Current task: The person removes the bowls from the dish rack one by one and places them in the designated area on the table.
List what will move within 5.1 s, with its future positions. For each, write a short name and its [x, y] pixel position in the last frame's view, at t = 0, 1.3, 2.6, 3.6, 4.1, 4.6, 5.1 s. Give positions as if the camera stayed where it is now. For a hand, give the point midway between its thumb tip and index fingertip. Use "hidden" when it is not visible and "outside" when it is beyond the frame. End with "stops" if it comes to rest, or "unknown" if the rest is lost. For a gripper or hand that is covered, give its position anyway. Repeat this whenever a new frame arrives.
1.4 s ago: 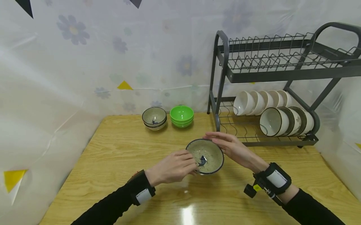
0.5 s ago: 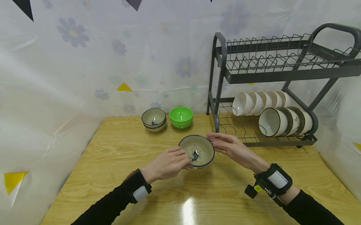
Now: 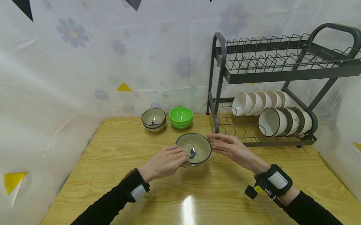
grey-beige bowl with blue motif: [193, 149] [185, 135] [162, 110] [153, 114] stops
left hand: [189, 165] [182, 151] [166, 122] [162, 122] [171, 129] [173, 135] [173, 138]
right hand: [213, 139] [212, 140] [214, 140] [222, 136] [249, 118] [267, 112] [269, 115]

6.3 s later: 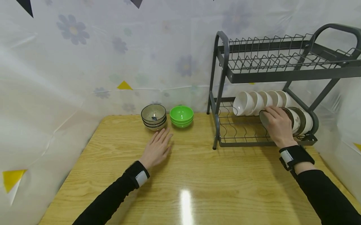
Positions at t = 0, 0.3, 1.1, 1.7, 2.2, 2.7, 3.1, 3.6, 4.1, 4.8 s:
white bowl with dark rim: [267, 121] [266, 119] [263, 122] [252, 129] [241, 132] [225, 141] [217, 148] [214, 155] [212, 158] [209, 160]
left hand: [172, 141] [172, 141] [175, 142] [178, 141] [186, 141] [196, 143] [202, 148] [206, 161] [207, 170] [201, 176]
right hand: [270, 113] [271, 111] [277, 117] [260, 122] [245, 125] [229, 133] [221, 140] [216, 146] [212, 149] [209, 151]

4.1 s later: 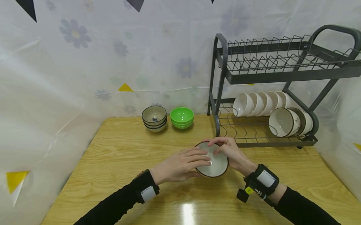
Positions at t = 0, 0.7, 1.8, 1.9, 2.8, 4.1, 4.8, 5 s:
white bowl with dark rim: [212, 159] [209, 161] [199, 157] [198, 157] [188, 153] [177, 149] [173, 148] [173, 148]
left hand: [207, 171] [201, 177] [193, 173] [192, 173] [184, 167] [175, 163] [172, 162] [172, 162]
right hand: [212, 150] [210, 151] [208, 143] stops

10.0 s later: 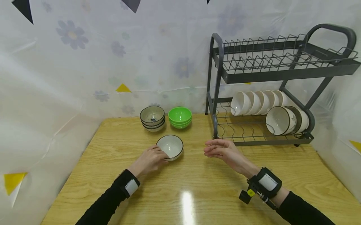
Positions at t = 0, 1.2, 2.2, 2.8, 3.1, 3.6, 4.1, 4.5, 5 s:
white bowl with dark rim: [169, 148] [170, 148] [169, 147] [166, 145] [161, 143] [153, 141] [151, 140] stops
left hand: [169, 161] [171, 159] [172, 158] [170, 155] [165, 152] [158, 150] stops
right hand: [209, 147] [213, 142] [235, 125] [257, 118] [267, 116] [276, 114] [279, 114] [282, 116] [284, 114]

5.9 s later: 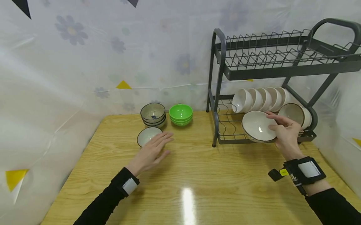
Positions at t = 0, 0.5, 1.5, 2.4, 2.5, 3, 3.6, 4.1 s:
cream-white bowl with dark rim: [261, 127] [230, 139] [204, 159] [180, 145] [175, 142] [156, 131] [148, 133] [148, 134]
left hand: [173, 145] [188, 150] [197, 174] [176, 160] [173, 157] [159, 145] [151, 144] [151, 145]
right hand: [268, 119] [234, 130] [208, 149] [212, 138] [213, 137] [216, 137] [220, 134] [237, 126]

